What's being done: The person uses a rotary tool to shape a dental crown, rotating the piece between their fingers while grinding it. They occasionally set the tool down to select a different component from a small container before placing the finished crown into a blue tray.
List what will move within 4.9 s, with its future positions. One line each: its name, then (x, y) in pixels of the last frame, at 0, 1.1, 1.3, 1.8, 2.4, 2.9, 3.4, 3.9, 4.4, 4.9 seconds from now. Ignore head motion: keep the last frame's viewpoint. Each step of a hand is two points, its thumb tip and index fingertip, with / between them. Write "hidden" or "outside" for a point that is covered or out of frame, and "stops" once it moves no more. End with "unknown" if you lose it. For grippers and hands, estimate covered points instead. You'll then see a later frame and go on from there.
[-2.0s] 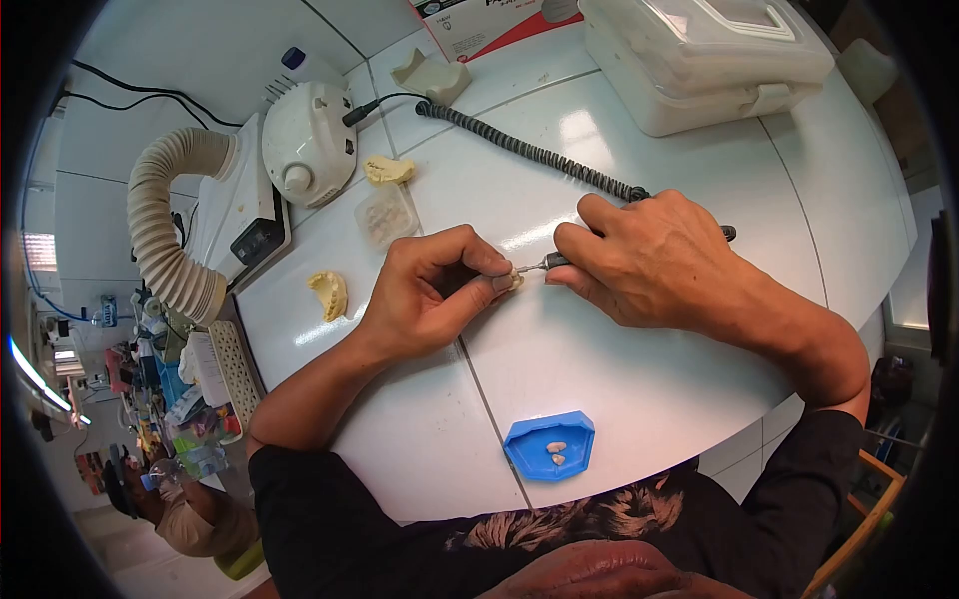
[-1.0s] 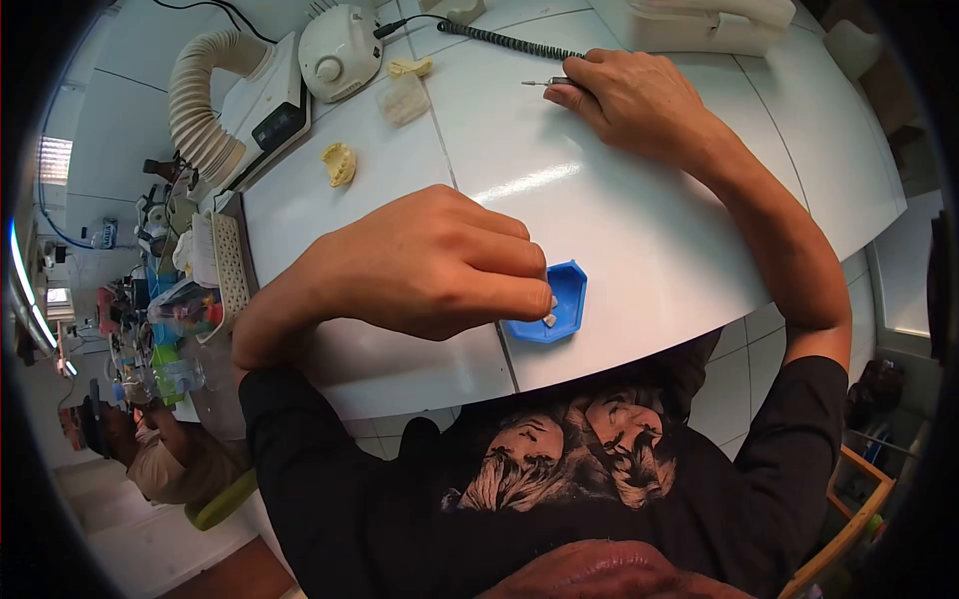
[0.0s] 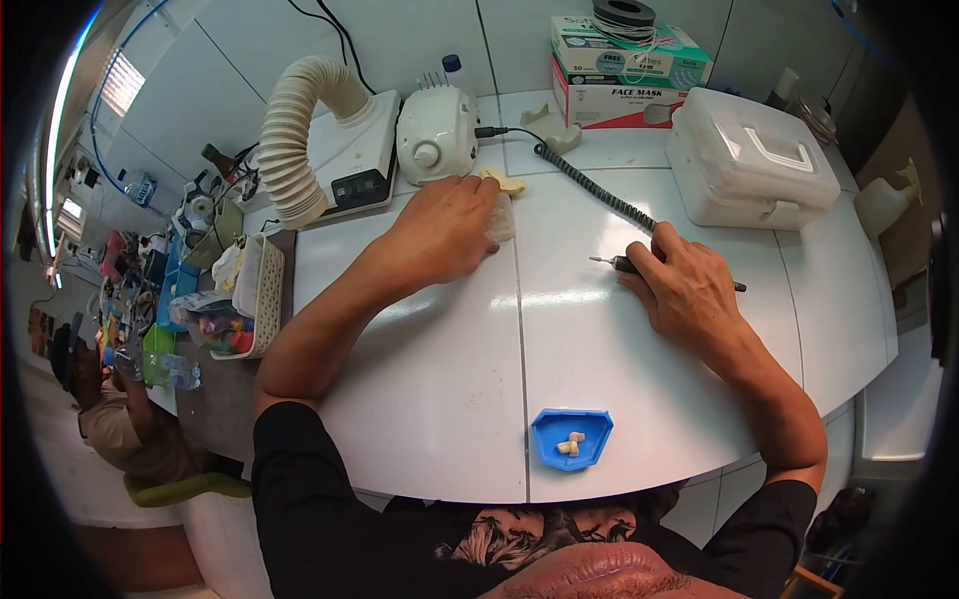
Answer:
rotary handpiece with coiled cord: (626, 265) (614, 322) (616, 325) (610, 327) (650, 284) (653, 295) (655, 301) stops
small clear lidded container: (499, 220) (577, 282) (579, 284) (578, 284) (593, 288) (593, 287) (588, 292) stops
left hand: (484, 245)/(486, 197) (556, 306)/(587, 250) (561, 310)/(591, 257) (559, 312)/(593, 253) (572, 328)/(581, 259) (565, 299)/(570, 285) (562, 302)/(574, 286) (565, 312)/(577, 291) (569, 328)/(578, 317) (574, 300)/(576, 292)
right hand: (626, 279)/(641, 263) (606, 312)/(598, 272) (605, 313)/(602, 279) (599, 306)/(597, 272) (632, 264)/(632, 246) (638, 271)/(623, 239) (642, 277)/(620, 247) stops

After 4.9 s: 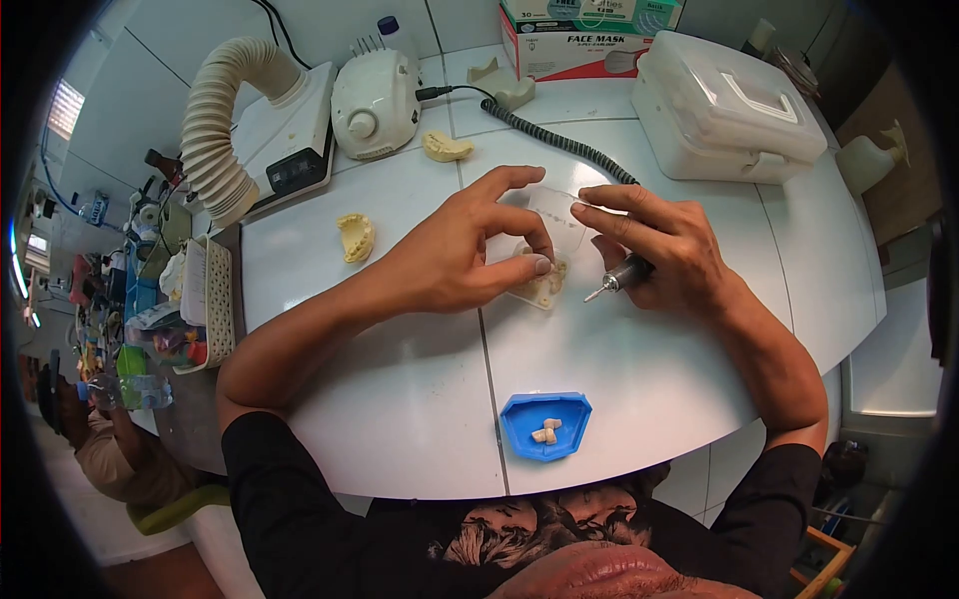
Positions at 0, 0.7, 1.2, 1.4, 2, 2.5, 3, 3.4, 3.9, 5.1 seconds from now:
rotary handpiece with coiled cord: (628, 274) (598, 343) (535, 306) (572, 301) (637, 250) (615, 243) (602, 246) (598, 246) (596, 247) (589, 245)
small clear lidded container: (547, 267) (545, 264) (436, 211) (416, 202) (355, 176) stops
off-white dental crown: (551, 267) (472, 114) (431, 76) (475, 112) (540, 221) (537, 233) (550, 239) stops
left hand: (536, 272)/(538, 261) (458, 108)/(479, 102) (408, 72)/(446, 59) (458, 106)/(487, 102) (537, 238)/(543, 218) (541, 252)/(537, 234) (538, 257)/(550, 236) (537, 256)/(550, 237) (541, 256)/(555, 234) (541, 252)/(536, 235)
right hand: (614, 249)/(580, 212) (592, 316)/(537, 287) (543, 289)/(467, 251) (578, 289)/(520, 254) (609, 270)/(647, 238) (608, 259)/(633, 247) (604, 259)/(625, 251) (603, 260)/(620, 249) (600, 258)/(619, 249) (593, 259)/(616, 253)

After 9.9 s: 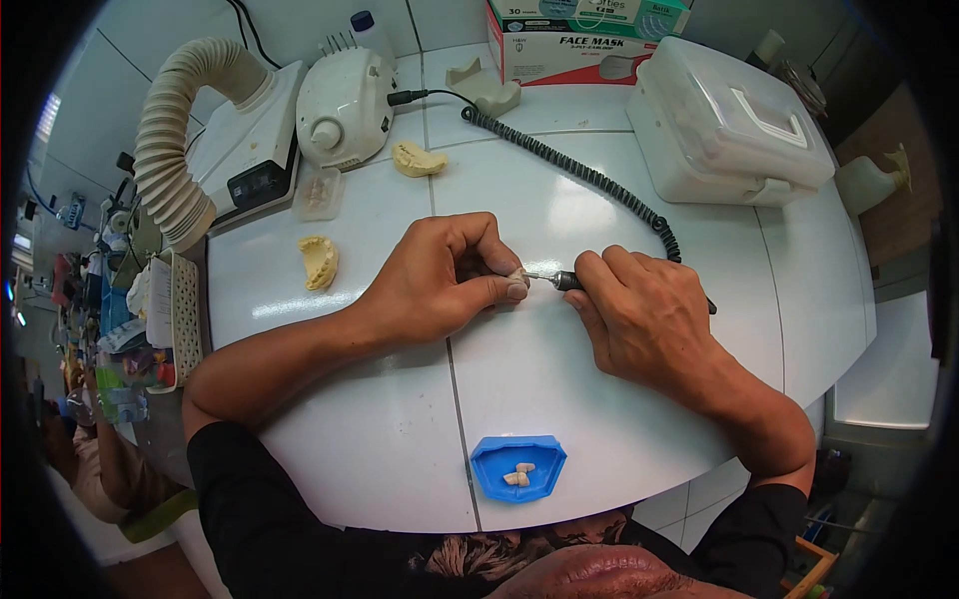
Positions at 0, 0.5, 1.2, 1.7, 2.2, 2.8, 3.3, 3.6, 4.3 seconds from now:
left hand: (515, 290)/(501, 279) (517, 291)/(500, 279) (519, 292)/(505, 281) (519, 296)/(504, 283) (520, 296)/(505, 283) (520, 295)/(505, 282) (520, 293)/(502, 282) (520, 295)/(502, 283) (520, 294)/(523, 272)

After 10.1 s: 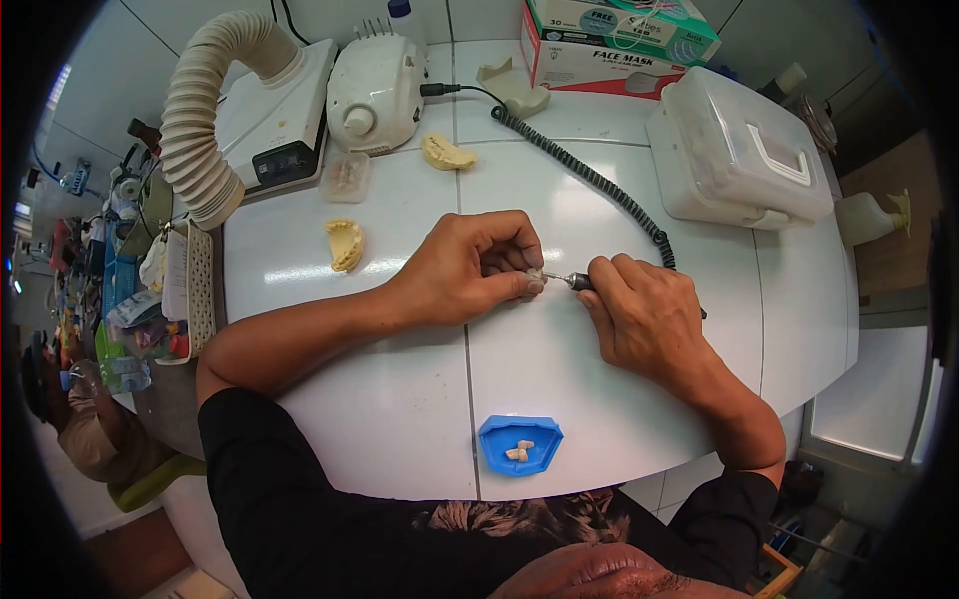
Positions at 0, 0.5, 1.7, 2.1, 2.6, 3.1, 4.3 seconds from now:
left hand: (532, 286)/(532, 271) (534, 285)/(534, 270) (538, 286)/(538, 271) (536, 285)/(534, 270) (536, 287)/(539, 267) (539, 283)/(531, 251) (537, 287)/(535, 272)

